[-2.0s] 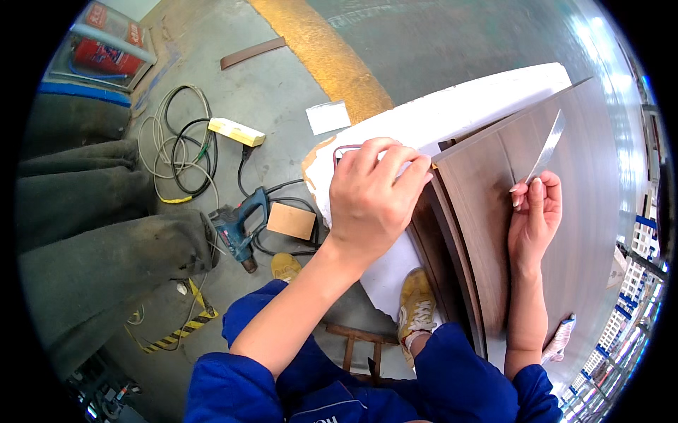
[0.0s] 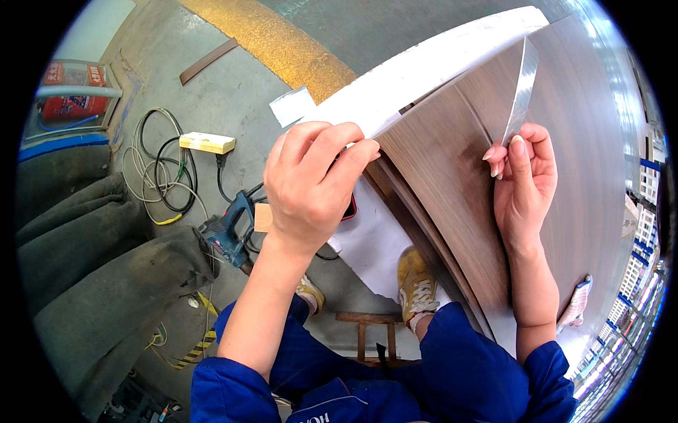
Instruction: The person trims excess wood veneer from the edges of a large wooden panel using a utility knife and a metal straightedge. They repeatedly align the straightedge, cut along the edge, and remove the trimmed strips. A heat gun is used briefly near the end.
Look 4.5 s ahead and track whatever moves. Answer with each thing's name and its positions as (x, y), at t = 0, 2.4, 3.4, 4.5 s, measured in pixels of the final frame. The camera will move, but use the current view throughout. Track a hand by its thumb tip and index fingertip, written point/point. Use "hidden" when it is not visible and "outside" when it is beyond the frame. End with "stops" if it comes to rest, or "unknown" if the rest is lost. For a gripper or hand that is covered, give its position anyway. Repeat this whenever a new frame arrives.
thin steel blade: (522, 91) (525, 90) (546, 158) (543, 242)
left hand: (364, 153)/(364, 145) (361, 156)/(374, 151) (335, 159)/(342, 134) (371, 157)/(361, 155)
right hand: (517, 138)/(511, 127) (520, 139)/(514, 125) (546, 197)/(543, 189) (561, 269)/(552, 261)

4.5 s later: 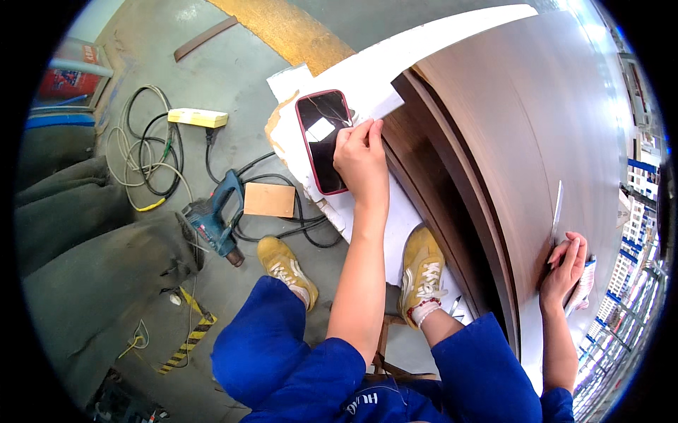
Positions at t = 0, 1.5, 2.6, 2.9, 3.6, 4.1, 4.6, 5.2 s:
blue heat gun: (213, 221) (213, 221) (213, 221) (213, 221) (181, 187) hidden hidden hidden
left hand: (380, 122)/(369, 121) (372, 117)/(368, 107) (317, 170)/(293, 157) (226, 208)/(214, 201) (184, 183)/(179, 162) unknown
right hand: (576, 239)/(566, 233) (579, 244)/(570, 240) (576, 240)/(567, 234) (573, 236)/(563, 231) (556, 227)/(545, 224) outside/(490, 364) outside unknown

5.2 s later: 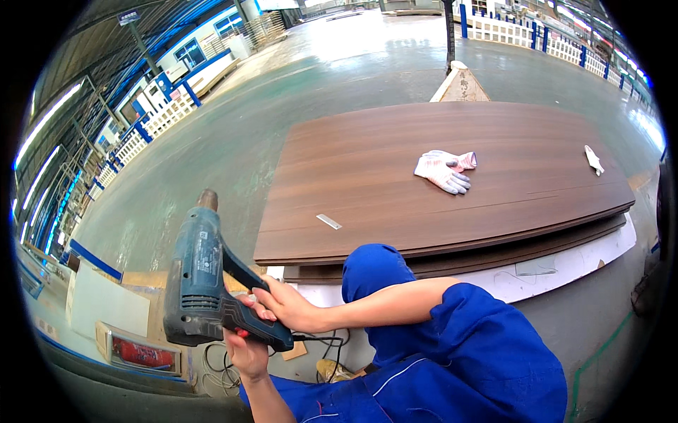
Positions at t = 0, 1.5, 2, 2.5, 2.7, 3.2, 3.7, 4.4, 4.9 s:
blue heat gun: (201, 277) (168, 353) (197, 359) (200, 350) (199, 296) (207, 326) (230, 318) (268, 311) (267, 308)
white and pink work glove: (464, 162) (464, 162) (464, 162) (469, 162) (463, 163) (479, 116) (343, 229) (318, 250) (316, 250)
left hand: (229, 338)/(233, 290) (222, 379)/(197, 355) (241, 382)/(225, 367) (228, 367)/(226, 361) (240, 334)/(235, 328) (228, 351)/(223, 340) (244, 340)/(241, 333) (284, 334)/(269, 323) (284, 329)/(271, 319)
right hand: (255, 291)/(256, 295) outside/(275, 419) (343, 308)/(328, 309) (480, 163)/(479, 158) (479, 159)/(480, 153) (477, 107)/(478, 106) (330, 222)/(328, 216) (303, 252)/(308, 242) (300, 252)/(306, 242)

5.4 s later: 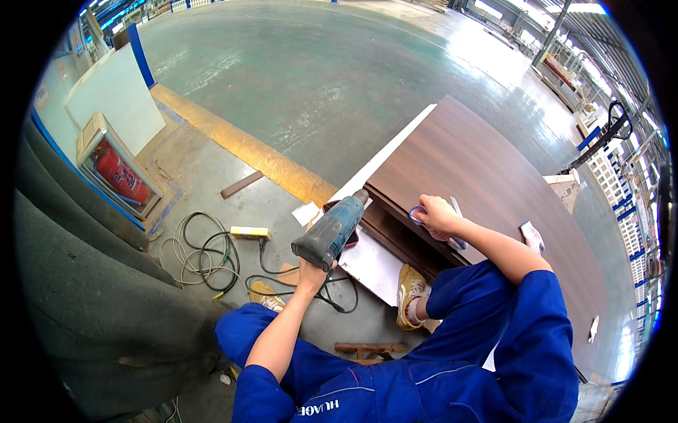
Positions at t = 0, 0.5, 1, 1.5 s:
blue heat gun: (333, 229) (328, 230) (326, 230) (318, 230)
white and pink work glove: (436, 227) (418, 223) (403, 216) (420, 207)
right hand: (414, 214)/(423, 210) (397, 206)/(405, 202) (376, 187)/(384, 182) (392, 178)/(403, 176)

